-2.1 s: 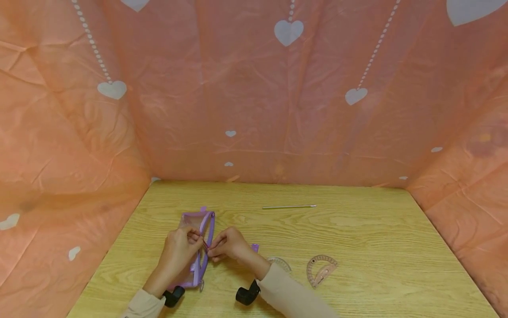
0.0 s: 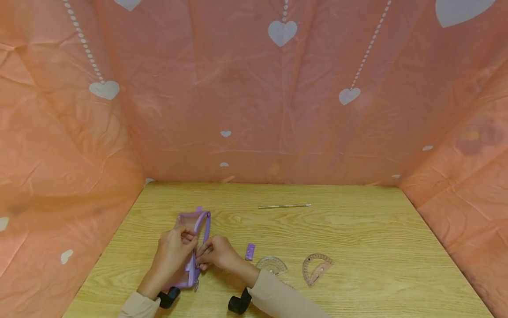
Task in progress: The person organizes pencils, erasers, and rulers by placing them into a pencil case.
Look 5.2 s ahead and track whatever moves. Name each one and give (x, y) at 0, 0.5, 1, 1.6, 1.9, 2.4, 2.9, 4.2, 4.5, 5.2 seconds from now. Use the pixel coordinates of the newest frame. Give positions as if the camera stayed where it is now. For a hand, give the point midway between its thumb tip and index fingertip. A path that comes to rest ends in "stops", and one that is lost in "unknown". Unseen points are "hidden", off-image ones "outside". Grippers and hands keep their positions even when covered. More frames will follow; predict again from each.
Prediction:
right hand: (194, 260) (199, 253) (204, 247) (210, 240) (215, 237) (227, 229) (236, 227) (267, 223) (274, 221) (284, 216)

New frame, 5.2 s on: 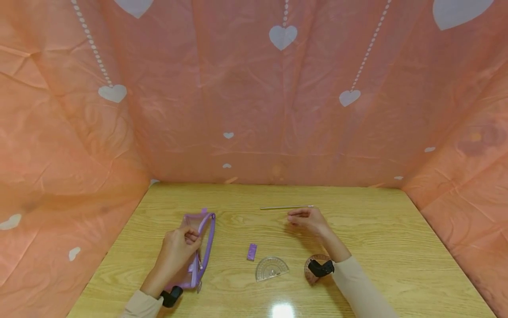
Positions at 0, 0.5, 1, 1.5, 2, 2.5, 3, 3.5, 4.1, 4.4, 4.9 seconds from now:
right hand: (286, 217) (290, 212) (294, 207) (296, 202) (299, 199) (301, 199) (300, 200) (300, 201) (298, 204) stops

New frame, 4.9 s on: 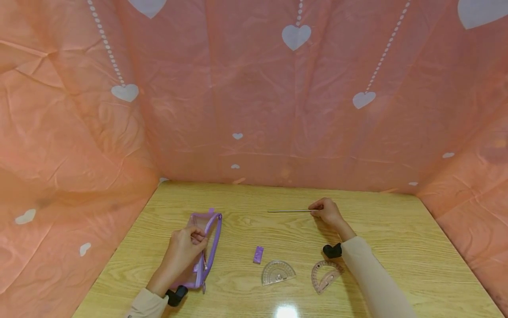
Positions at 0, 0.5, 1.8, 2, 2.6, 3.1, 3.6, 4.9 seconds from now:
yellow and black pencil: (294, 211) (293, 211) (294, 209) (294, 210) (292, 211) (290, 212) (283, 213) (263, 222)
right hand: (308, 211) (308, 212) (308, 211) (309, 212) (307, 214) (305, 215) (299, 217) (278, 225)

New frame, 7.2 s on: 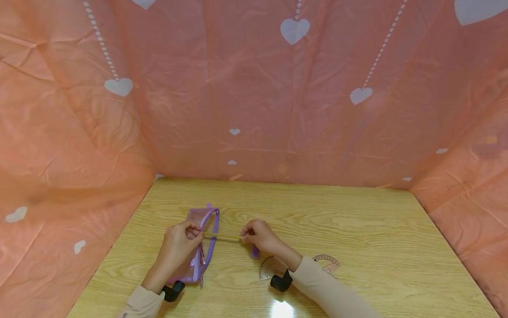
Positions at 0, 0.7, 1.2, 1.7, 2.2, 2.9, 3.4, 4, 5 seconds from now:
yellow and black pencil: (223, 238) (217, 236) (213, 235) (210, 236) (208, 238) (207, 242) (205, 244) (205, 245) (201, 246)
right hand: (238, 238) (231, 238) (226, 239) (220, 243) (215, 245) (208, 247) (205, 249) (206, 253) (201, 256)

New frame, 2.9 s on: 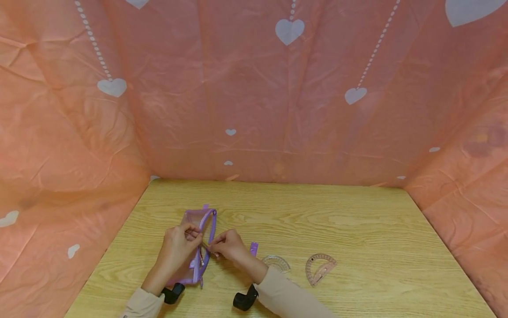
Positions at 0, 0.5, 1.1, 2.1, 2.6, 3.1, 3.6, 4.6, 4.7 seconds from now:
right hand: (205, 249) (202, 250) (203, 255) (198, 258) (196, 260) (199, 258) (204, 255) (221, 248) (222, 248)

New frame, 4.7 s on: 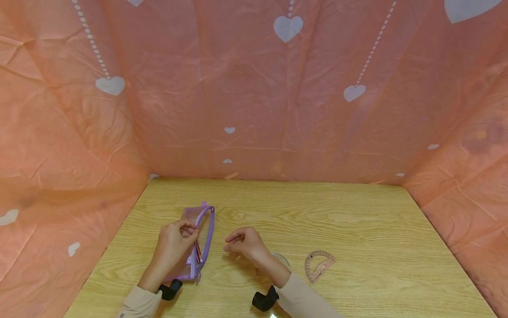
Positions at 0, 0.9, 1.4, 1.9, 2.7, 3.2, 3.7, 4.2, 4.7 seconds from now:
right hand: (222, 246) (233, 242) (242, 242) (248, 244) (249, 249) (249, 251) (249, 251) (247, 249) (243, 245)

